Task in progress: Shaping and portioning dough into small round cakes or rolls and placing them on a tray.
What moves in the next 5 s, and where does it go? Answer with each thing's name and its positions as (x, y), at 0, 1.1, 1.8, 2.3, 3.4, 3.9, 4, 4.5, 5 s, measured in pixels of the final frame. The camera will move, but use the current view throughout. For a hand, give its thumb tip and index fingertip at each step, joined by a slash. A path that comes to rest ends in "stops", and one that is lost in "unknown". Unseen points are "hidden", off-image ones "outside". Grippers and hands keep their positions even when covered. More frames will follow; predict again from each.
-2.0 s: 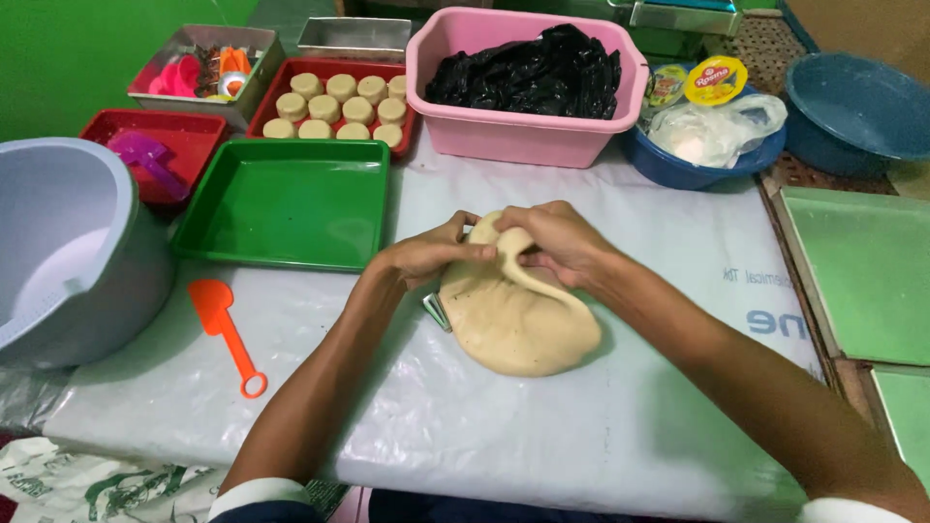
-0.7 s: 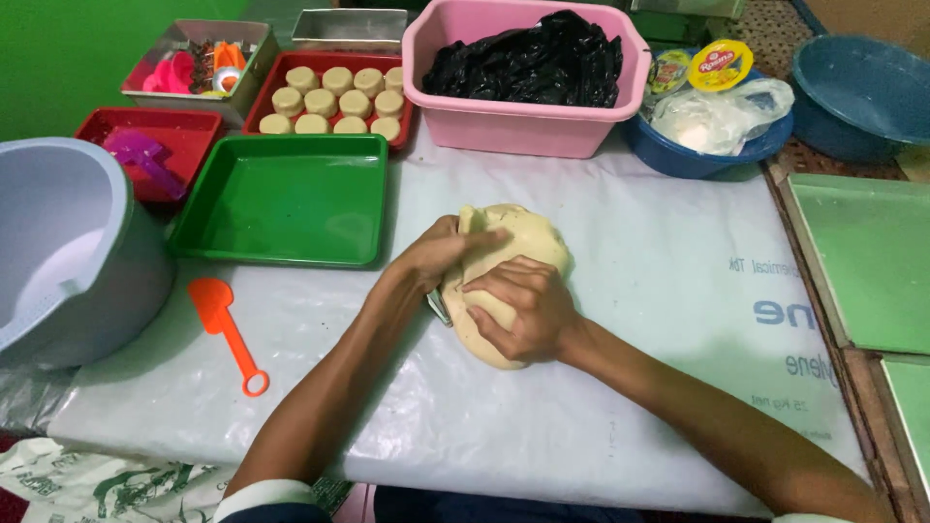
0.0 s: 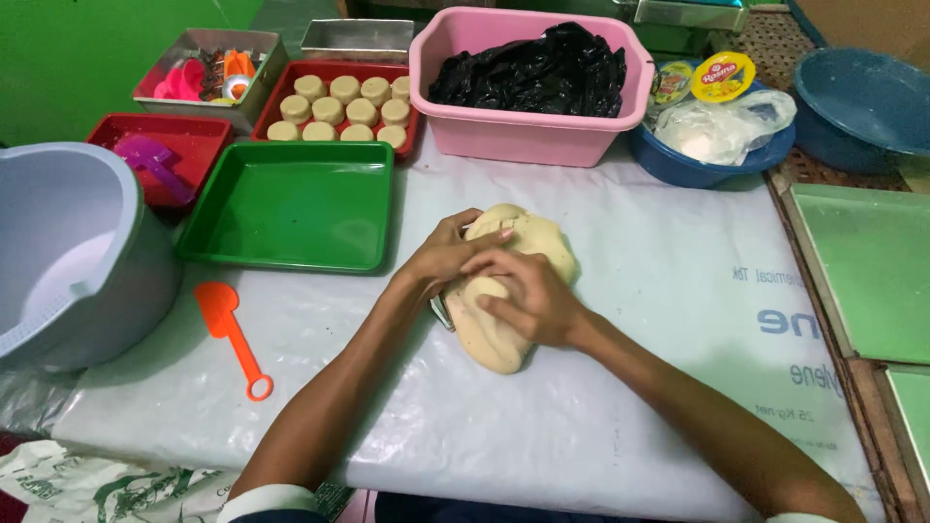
large lump of pale dough: (509, 286) (519, 292) (533, 283) (542, 207) (528, 238) (544, 246) stops
small metal cone nozzle: (440, 312) (440, 312) (445, 309) (474, 264) (426, 282) stops
left hand: (510, 234)/(502, 229) (501, 305)/(500, 225) (524, 277)/(529, 229) (526, 220)/(522, 162) (473, 173)/(472, 136) (575, 173)/(545, 209) (553, 188)/(530, 205) (547, 198)/(524, 152) (591, 214)/(566, 156)
right hand: (478, 300)/(466, 273) (535, 273)/(544, 226) (553, 214)/(554, 218) (544, 180)/(556, 131) (549, 186)/(554, 200) (566, 210)/(578, 185) (588, 166)/(562, 173) (544, 174)/(558, 217) (562, 195)/(574, 218)

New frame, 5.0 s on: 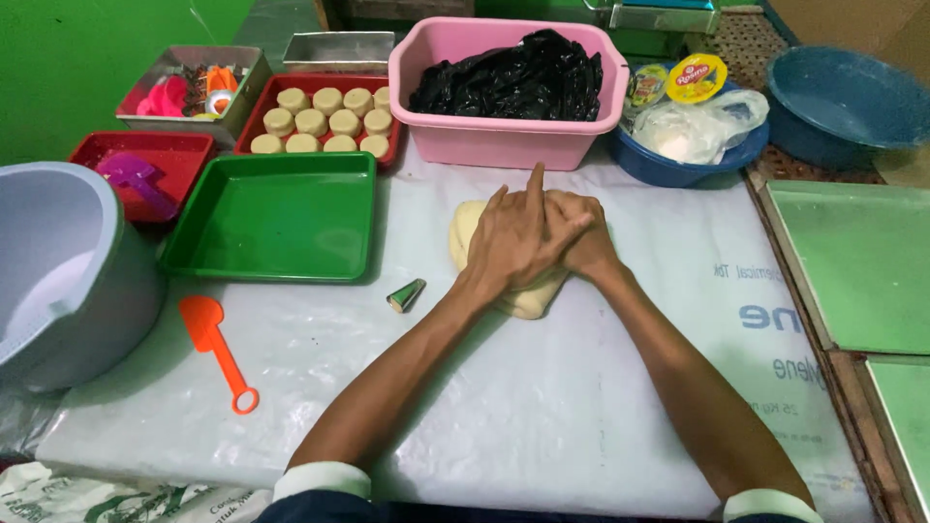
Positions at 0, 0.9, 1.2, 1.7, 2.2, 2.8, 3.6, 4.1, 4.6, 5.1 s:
small dough portion: hidden hidden hidden (604, 200) (613, 195) (565, 192) (523, 213) stops
left hand: (567, 220)/(541, 164) (574, 260)/(560, 198) (578, 260)/(569, 202) (581, 258)/(558, 216) (581, 257)/(557, 217) (557, 218)/(532, 162) (559, 209)/(549, 215) (557, 208)/(544, 237) stops
right hand: (539, 202)/(553, 225) (565, 191)/(585, 226) (594, 182)/(595, 226) (583, 190)/(595, 220) (587, 173)/(599, 210) (608, 170)/(570, 165) (569, 200)/(571, 218) (557, 190)/(572, 225) (616, 166)/(599, 210) (645, 149)/(614, 197)

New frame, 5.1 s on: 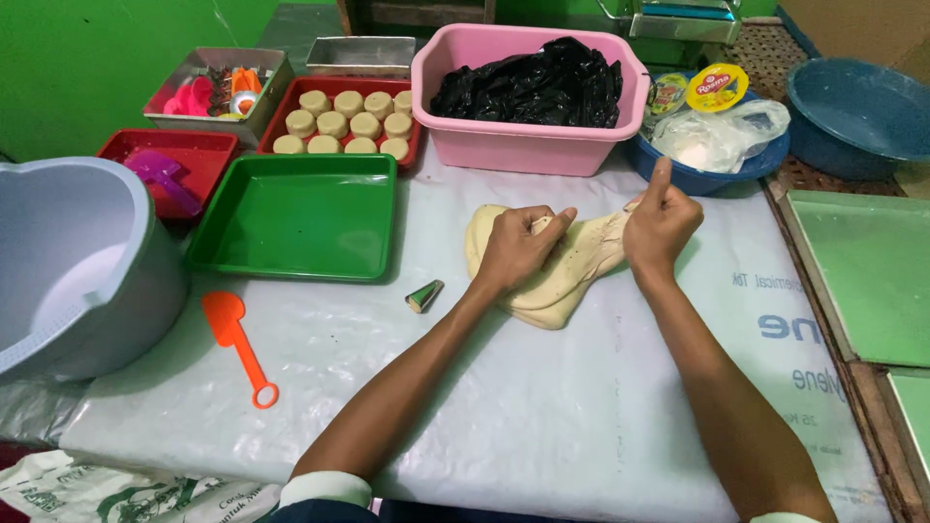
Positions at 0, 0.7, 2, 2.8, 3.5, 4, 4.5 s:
small dough portion: (539, 225) (535, 210) (526, 228) (638, 232) (521, 231) (514, 229) (528, 230)
left hand: (574, 218)/(561, 246) (561, 203)/(562, 196) (521, 176)/(543, 228) (505, 177)/(562, 189) (559, 245)/(574, 219) (551, 211)/(546, 244) (568, 220)/(559, 255)
right hand: (666, 161)/(633, 208) (553, 224)/(545, 198) (561, 243)/(570, 194) (615, 189)/(607, 244) (537, 236)/(549, 183) (584, 220)/(588, 185) (592, 209)/(578, 198)

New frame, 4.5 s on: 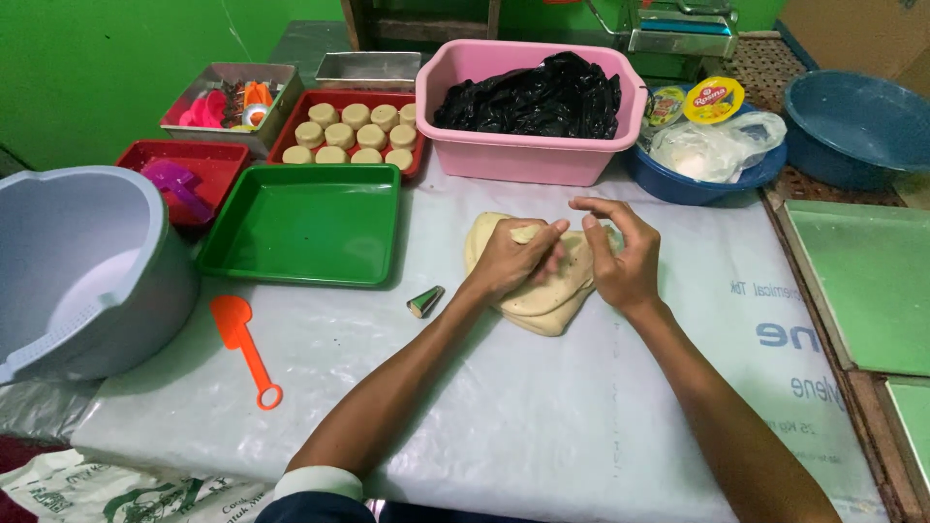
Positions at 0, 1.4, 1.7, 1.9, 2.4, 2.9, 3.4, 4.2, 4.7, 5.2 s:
small dough portion: (526, 235) (545, 245) (542, 244) (545, 240) (532, 254) (531, 254) (530, 251) (529, 241) (528, 249) (523, 241)
left hand: (565, 225)/(556, 259) (565, 255)/(552, 269) (563, 250)/(547, 272) (570, 253)/(548, 271) (541, 219)/(545, 256) (542, 220)/(544, 259) (535, 209)/(546, 257) (544, 208)/(553, 246) (540, 211)/(546, 244) (545, 228)/(538, 251)
right hand: (587, 214)/(574, 203) (541, 253)/(541, 230) (551, 236)/(545, 230) (566, 219)/(558, 214) (609, 229)/(604, 197) (595, 260)/(594, 241) (597, 244)/(598, 210) (587, 220)/(568, 206) (583, 220)/(558, 214) (578, 222)/(557, 217)

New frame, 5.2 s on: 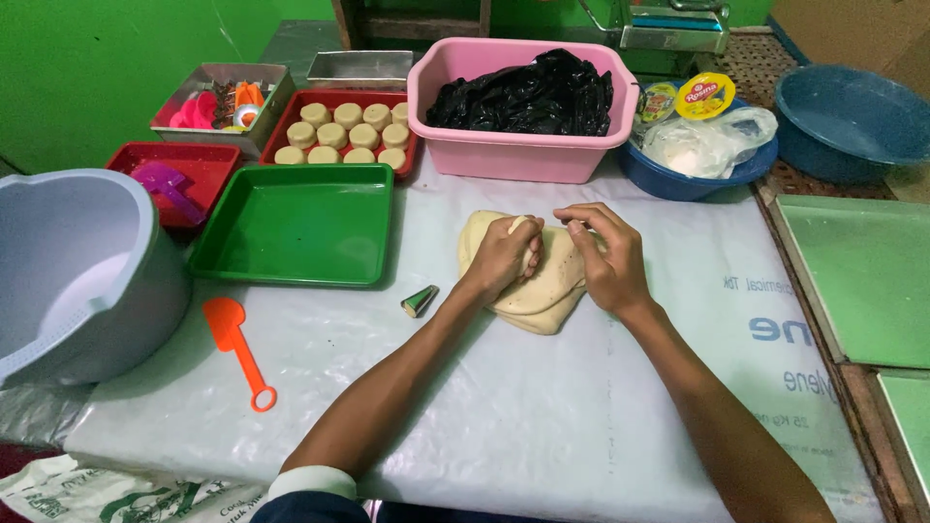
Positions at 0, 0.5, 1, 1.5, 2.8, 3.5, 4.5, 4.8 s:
small dough portion: (520, 238) (532, 257) (574, 261) (518, 271) (594, 265) (504, 276) (580, 293) (517, 285)
left hand: (542, 226)/(535, 249) (495, 184)/(568, 245) (505, 224)/(543, 208) (519, 235)/(536, 219) (484, 220)/(534, 220) (449, 223)/(472, 167) (611, 353)/(571, 229) (517, 243)/(489, 186)
right hand: (575, 219)/(554, 214) (533, 234)/(526, 221) (580, 214)/(563, 264) (514, 272)/(502, 234) (571, 234)/(567, 266) (504, 294)/(515, 230) (630, 242)/(585, 189) (523, 276)/(502, 245)

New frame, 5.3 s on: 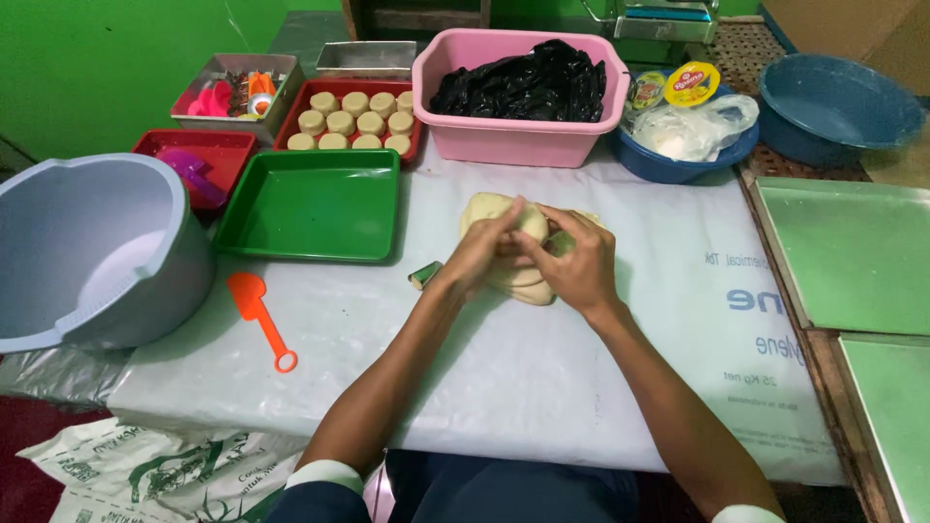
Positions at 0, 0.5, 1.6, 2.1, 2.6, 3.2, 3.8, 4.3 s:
small dough portion: (530, 227) (537, 241) (532, 254) (531, 252) (535, 248) (542, 250) (531, 245) (538, 249)
left hand: (522, 200)/(538, 225) (540, 236)/(541, 237) (535, 246)/(517, 192) (533, 253)/(506, 188) (539, 249)/(511, 187) (548, 260)/(520, 195) (546, 257)/(516, 192) (542, 257)/(515, 189)
right hand: (516, 233)/(534, 207) (519, 258)/(523, 217) (505, 275)/(510, 208) (514, 274)/(506, 214) (520, 269)/(509, 218) (519, 266)/(514, 238) (520, 265)/(514, 211) (519, 272)/(511, 227)

